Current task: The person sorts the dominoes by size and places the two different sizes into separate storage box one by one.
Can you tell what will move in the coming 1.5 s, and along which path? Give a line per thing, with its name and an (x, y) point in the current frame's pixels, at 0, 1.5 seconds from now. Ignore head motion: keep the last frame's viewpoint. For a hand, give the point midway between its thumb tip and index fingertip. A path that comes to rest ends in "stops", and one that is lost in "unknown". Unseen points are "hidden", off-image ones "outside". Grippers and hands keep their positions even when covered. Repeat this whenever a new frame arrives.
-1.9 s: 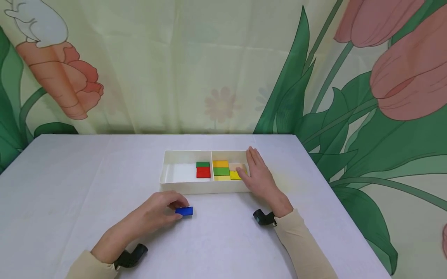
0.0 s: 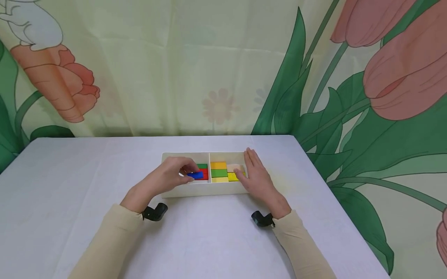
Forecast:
blue domino: (196, 176) (204, 180)

